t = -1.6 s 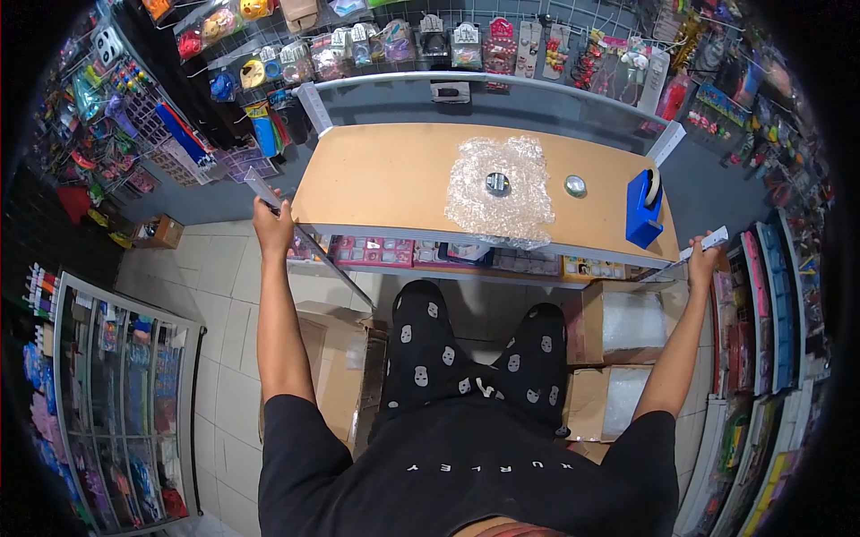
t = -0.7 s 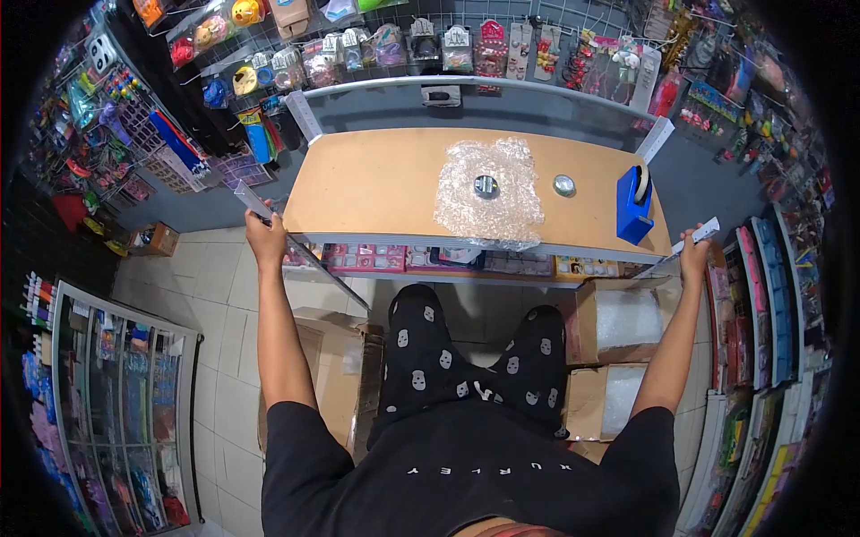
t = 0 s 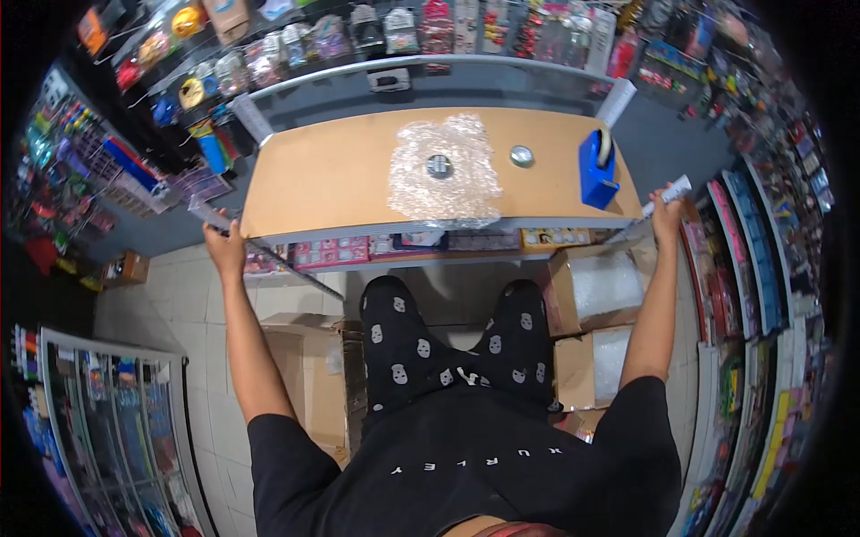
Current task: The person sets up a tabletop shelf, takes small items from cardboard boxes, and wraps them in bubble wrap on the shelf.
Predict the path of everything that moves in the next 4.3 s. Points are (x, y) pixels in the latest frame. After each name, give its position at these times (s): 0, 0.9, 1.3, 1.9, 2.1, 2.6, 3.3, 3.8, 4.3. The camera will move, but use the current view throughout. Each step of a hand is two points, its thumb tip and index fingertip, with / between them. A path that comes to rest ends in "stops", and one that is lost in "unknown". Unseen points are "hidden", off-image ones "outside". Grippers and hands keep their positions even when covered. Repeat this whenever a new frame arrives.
left hand: (234, 221)/(217, 211) (234, 221)/(214, 210) (234, 224)/(214, 213) (237, 230)/(218, 219) (235, 232)/(218, 220) (238, 230)/(217, 219) (413, 177)/(403, 155) (429, 191)/(421, 166) (439, 193)/(426, 167)
right hand: (657, 194)/(665, 183) (654, 194)/(666, 184) (649, 201)/(667, 191) (640, 194)/(653, 189) (643, 201)/(654, 192) (643, 204)/(654, 193) (516, 159)/(532, 138) (516, 154)/(524, 138) (525, 155)/(522, 146)

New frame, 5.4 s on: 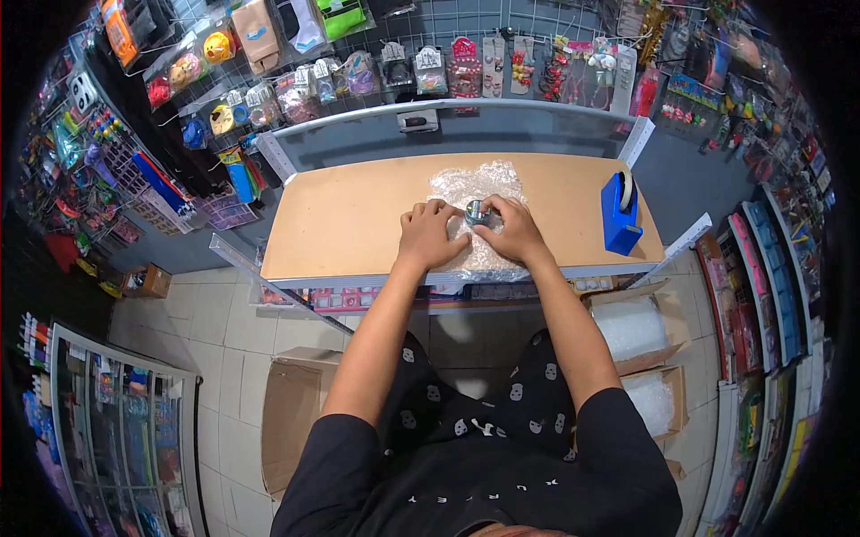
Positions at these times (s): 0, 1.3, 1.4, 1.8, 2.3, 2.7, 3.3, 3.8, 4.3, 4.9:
clear bubble wrap sheet: (480, 220) (480, 220) (480, 220) (480, 220) (480, 220) (481, 217) (470, 216) (463, 218) stops
left hand: (467, 237)/(458, 214) (466, 239)/(458, 216) (466, 238)/(457, 214) (466, 237)/(456, 206) (474, 227)/(472, 202) (475, 233)/(476, 212) (474, 233)/(472, 211) stops
right hand: (479, 229)/(486, 211) (486, 212)/(496, 196) (507, 198)/(519, 190) (513, 220)/(532, 220) (515, 221)/(528, 220) (503, 204)/(508, 207) (489, 216)/(483, 212) (483, 222)/(478, 207) (485, 222)/(480, 209) (478, 226)/(478, 197)

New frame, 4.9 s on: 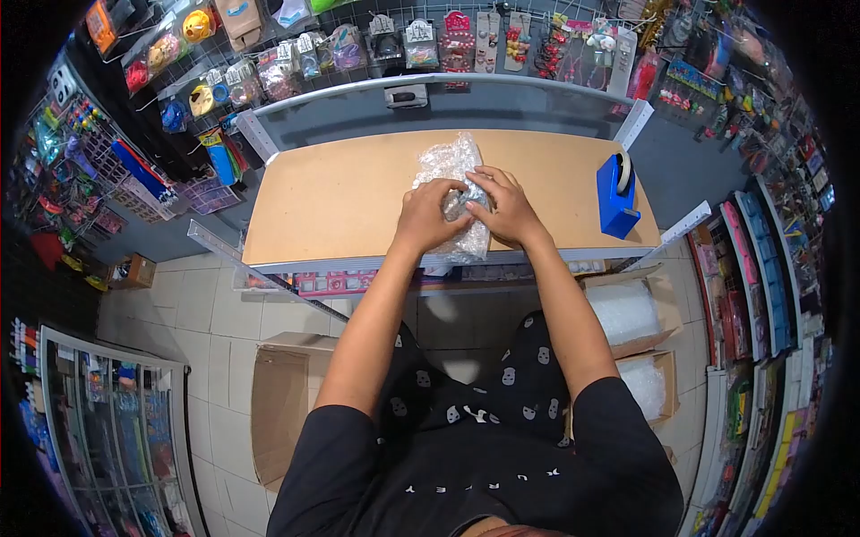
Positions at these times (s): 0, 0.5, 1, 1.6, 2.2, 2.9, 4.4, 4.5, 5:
clear bubble wrap sheet: (454, 199) (456, 199) (457, 201) (456, 202) (456, 198) (470, 195) stops
left hand: (468, 217)/(460, 188) (469, 230)/(462, 178) (472, 237)/(466, 178) (471, 239)/(464, 178) (432, 201)/(415, 204) (471, 187)/(457, 173) (483, 222)/(469, 179) stops
right hand: (471, 205)/(470, 175) (462, 214)/(475, 171) (462, 220)/(474, 170) (473, 206)/(470, 196) (475, 204)/(469, 195) (478, 200)/(474, 195) (482, 177)/(476, 171) (484, 176)/(476, 167) (495, 252)/(483, 221)

